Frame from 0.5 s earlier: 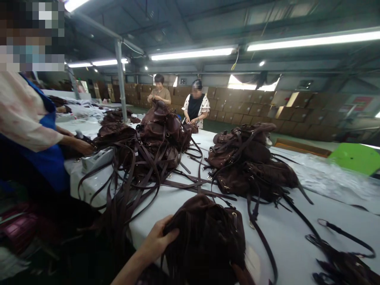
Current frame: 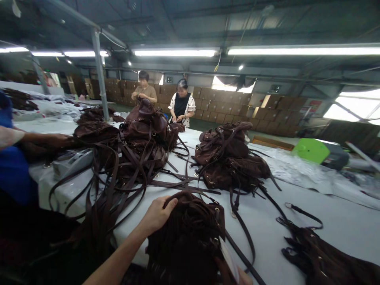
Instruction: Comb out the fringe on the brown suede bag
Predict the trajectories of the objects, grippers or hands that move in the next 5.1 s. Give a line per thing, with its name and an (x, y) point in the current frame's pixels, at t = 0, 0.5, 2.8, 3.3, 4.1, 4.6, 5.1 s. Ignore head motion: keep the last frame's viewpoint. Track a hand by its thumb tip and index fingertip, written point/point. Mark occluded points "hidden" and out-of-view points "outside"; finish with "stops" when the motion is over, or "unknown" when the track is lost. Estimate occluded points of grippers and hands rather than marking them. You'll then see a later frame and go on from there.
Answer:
pale lilac comb: hidden hidden hidden (202, 227) (185, 213) (172, 208) (166, 220)
brown suede fringed bag: (187, 241) (180, 226) (173, 224) (183, 236) (168, 231) (172, 228) (182, 233)
left hand: (178, 199)/(178, 205) (184, 189)/(180, 194) (181, 189)/(179, 190) (172, 230)/(172, 206) (169, 182)/(167, 187) (165, 209)/(165, 194) (170, 204)/(165, 198)

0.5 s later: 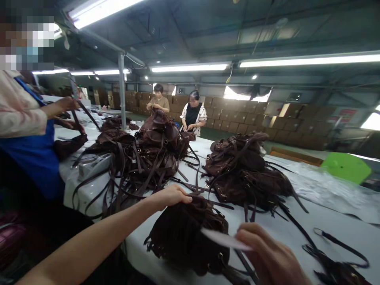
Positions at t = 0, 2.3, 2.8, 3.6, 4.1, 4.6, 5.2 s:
pale lilac comb: hidden hidden (212, 244) (195, 225) (181, 218) (176, 230) (204, 239)
brown suede fringed bag: (190, 237) (182, 235) (192, 249) (177, 242) (181, 240) (191, 247) (189, 245)
left hand: (195, 200)/(191, 204) (191, 199)/(189, 200) (181, 242)/(181, 216) (180, 191)/(178, 196) (174, 219)/(175, 203) (179, 214)/(175, 207) (185, 198)/(185, 197)

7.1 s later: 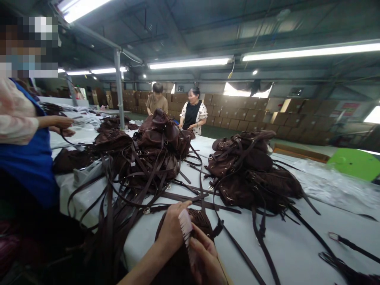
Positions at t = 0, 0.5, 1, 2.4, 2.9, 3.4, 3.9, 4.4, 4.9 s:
pale lilac comb: (188, 237) (186, 258) (217, 273) (230, 266) (240, 266) (252, 267) (210, 204) (212, 228) (216, 261)
brown suede fringed bag: (184, 253) (195, 261) (188, 272) (192, 267) (196, 263) (213, 270) (217, 276) (202, 271) (197, 275)
left hand: (189, 215)/(191, 205) (188, 223)/(190, 226) (186, 210)/(186, 217) (212, 230)/(212, 225) (209, 212)/(208, 212) (216, 208)/(212, 215) (238, 218)/(232, 233) (231, 220)/(220, 221) (236, 228)/(225, 230)
right hand: (191, 232)/(186, 219) (187, 261)/(182, 242) (217, 273)/(212, 256) (233, 256)/(227, 259) unknown

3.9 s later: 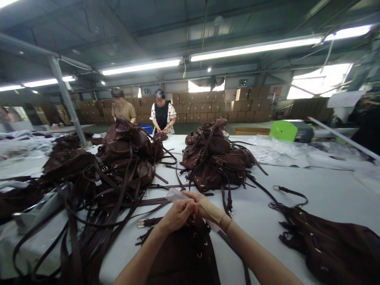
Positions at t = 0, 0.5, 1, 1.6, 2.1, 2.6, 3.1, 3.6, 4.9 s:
pale lilac comb: (178, 196) (182, 217) (187, 245) (170, 220) (171, 249) (197, 226) (175, 219) (180, 253) hidden
brown suede fringed bag: (183, 257) (174, 260) (171, 265) (152, 255) (156, 251) (159, 251) (155, 251) (155, 251) (147, 242)
left hand: (195, 200)/(196, 215) (194, 204)/(188, 208) (198, 209)/(193, 214) (179, 225)/(180, 221) (173, 212)/(172, 218) (163, 204)/(164, 211) (171, 234)/(164, 234) (162, 232)/(165, 234) (159, 185)/(161, 184)

